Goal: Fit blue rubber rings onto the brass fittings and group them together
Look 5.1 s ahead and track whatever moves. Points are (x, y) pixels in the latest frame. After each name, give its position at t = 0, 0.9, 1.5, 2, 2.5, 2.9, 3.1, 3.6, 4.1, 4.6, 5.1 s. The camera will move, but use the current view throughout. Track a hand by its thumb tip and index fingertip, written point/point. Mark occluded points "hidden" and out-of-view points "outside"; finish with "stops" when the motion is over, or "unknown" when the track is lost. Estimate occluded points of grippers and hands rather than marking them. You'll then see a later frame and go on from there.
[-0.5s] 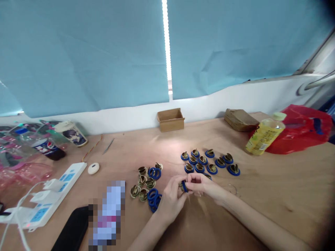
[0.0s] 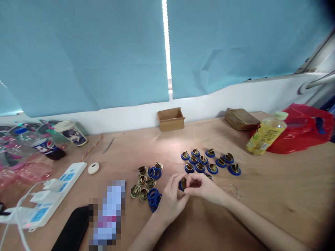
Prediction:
brass fitting with blue ring: (183, 184) (182, 188) (182, 189) (184, 191) (183, 192) (182, 190) (184, 194) (184, 184) (180, 180) (185, 186) (195, 169)
left hand: (187, 190)/(186, 175) (183, 191)/(185, 184) (182, 190)/(187, 185) (183, 193)/(189, 188) (184, 193)/(189, 186) (185, 192)/(186, 185) (188, 194)/(189, 187) (192, 193)/(188, 177) (187, 185)/(180, 177) (187, 191)/(186, 184) (188, 191)/(190, 183)
right hand: (183, 193)/(189, 190) (186, 191)/(186, 194) (186, 192)/(184, 194) (187, 194)/(187, 198) (186, 196)/(186, 196) (187, 195)/(184, 191) (188, 192)/(187, 189) (187, 180)/(191, 179) (192, 172)/(194, 178) (188, 182)/(188, 182) (199, 168)/(196, 169)

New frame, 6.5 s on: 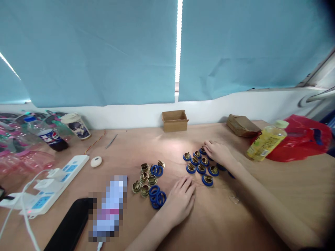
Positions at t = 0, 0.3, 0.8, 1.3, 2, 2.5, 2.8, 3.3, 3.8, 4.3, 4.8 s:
brass fitting: (161, 165) (161, 165) (161, 165) (166, 167) (184, 179) (185, 181) (182, 179) (182, 182) (184, 182) (185, 178) (185, 178)
blue rubber ring: (159, 172) (159, 172) (160, 170) (162, 169) (182, 180) (190, 181) (191, 178) (189, 174) (183, 181) (185, 178) (185, 178)
left hand: (194, 196)/(198, 186) (193, 195)/(197, 188) (163, 166)/(163, 159) (166, 170)/(165, 168) (184, 180)/(185, 181) (188, 189)/(187, 178) (185, 185)/(187, 174) (189, 189)/(186, 180) (190, 189)/(187, 177) (190, 184)/(190, 175) (185, 179)/(185, 168)
right hand: (205, 147)/(205, 148) (199, 173)/(194, 171) (191, 191)/(190, 197) (192, 191)/(191, 196) (187, 184)/(186, 179) (191, 178)/(183, 181) (193, 177)/(186, 177) (192, 180)/(188, 176) (189, 187)/(186, 178) (190, 184)/(186, 175) (190, 186)/(185, 173)

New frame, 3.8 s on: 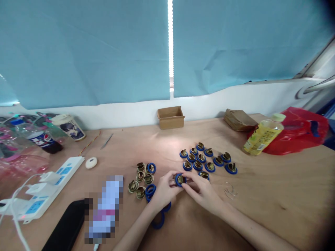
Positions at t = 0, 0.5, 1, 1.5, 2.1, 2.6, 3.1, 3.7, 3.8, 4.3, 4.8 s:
left hand: (186, 187)/(184, 175) (186, 183)/(186, 173) (181, 177)/(181, 166) (184, 180)/(185, 171) (186, 184)/(185, 172) (185, 183)/(185, 172) (183, 177)/(187, 172) (183, 180)/(187, 173) (183, 180)/(187, 174) (182, 180)/(188, 175) (182, 181)/(188, 177)
right hand: (185, 185)/(182, 176) (186, 182)/(182, 173) (186, 183)/(181, 171) (186, 180)/(181, 171) (188, 180)/(182, 171) (188, 181)/(184, 172) (189, 178)/(183, 173) (189, 176)/(184, 176) (189, 176)/(184, 177) (189, 177)/(185, 179) (189, 177)/(188, 181)

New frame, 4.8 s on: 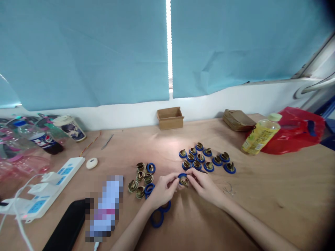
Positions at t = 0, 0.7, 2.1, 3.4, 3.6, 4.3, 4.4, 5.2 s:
left hand: (181, 180)/(186, 177) (182, 180)/(183, 174) (187, 185)/(184, 178) (187, 185)/(184, 179) (187, 185)/(184, 179) (187, 188)/(182, 173) (187, 187)/(181, 173) (188, 190)/(184, 177)
right hand: (188, 177)/(187, 181) (188, 179)/(184, 180) (229, 192)/(232, 196) (232, 186)/(233, 190) (234, 187)/(234, 190) (203, 179)/(204, 183) (200, 177)/(202, 182) (187, 174)/(191, 182)

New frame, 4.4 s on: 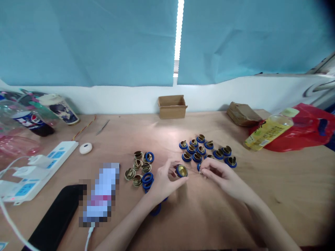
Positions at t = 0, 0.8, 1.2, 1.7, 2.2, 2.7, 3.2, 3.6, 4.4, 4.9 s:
brass fitting: (182, 171) (182, 174) (182, 174) (182, 172) (183, 176) (185, 178) (185, 178) (183, 178) (191, 178) (188, 177)
left hand: (186, 179)/(181, 164) (187, 181)/(183, 168) (187, 183)/(183, 169) (188, 181)/(183, 167) (180, 180)/(188, 168) (180, 178)/(192, 171) stops
right hand: (202, 169)/(203, 175) (188, 166)/(190, 173) (187, 168)/(189, 174) (186, 174)/(188, 177) (186, 181)/(184, 180) (188, 183)/(185, 181) (189, 182)/(187, 180) (187, 182)/(186, 180) (188, 180)/(186, 175) (188, 176)/(188, 173)

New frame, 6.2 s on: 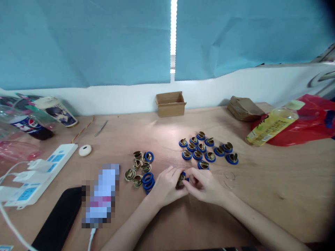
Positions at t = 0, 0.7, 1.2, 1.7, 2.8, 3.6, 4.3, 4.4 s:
brass fitting: (182, 179) (180, 182) (183, 173) (184, 173) (185, 166) (185, 166) (185, 170) (185, 171)
blue rubber ring: (184, 176) (183, 176) (182, 175) (184, 176) (182, 169) (182, 169) (182, 172) (182, 172)
left hand: (185, 185)/(186, 175) (182, 184)/(183, 174) (183, 178)/(183, 170) (179, 173)/(179, 175) (184, 174)/(184, 165) (182, 174)/(181, 167) (182, 177)/(183, 167) (182, 178)/(183, 168)
right hand: (186, 182)/(189, 184) (184, 181)/(182, 183) (188, 171)/(190, 176) (188, 173)/(189, 177) (190, 163)/(192, 167) (189, 164)/(190, 168) (187, 166)/(188, 170) (187, 166)/(188, 170)

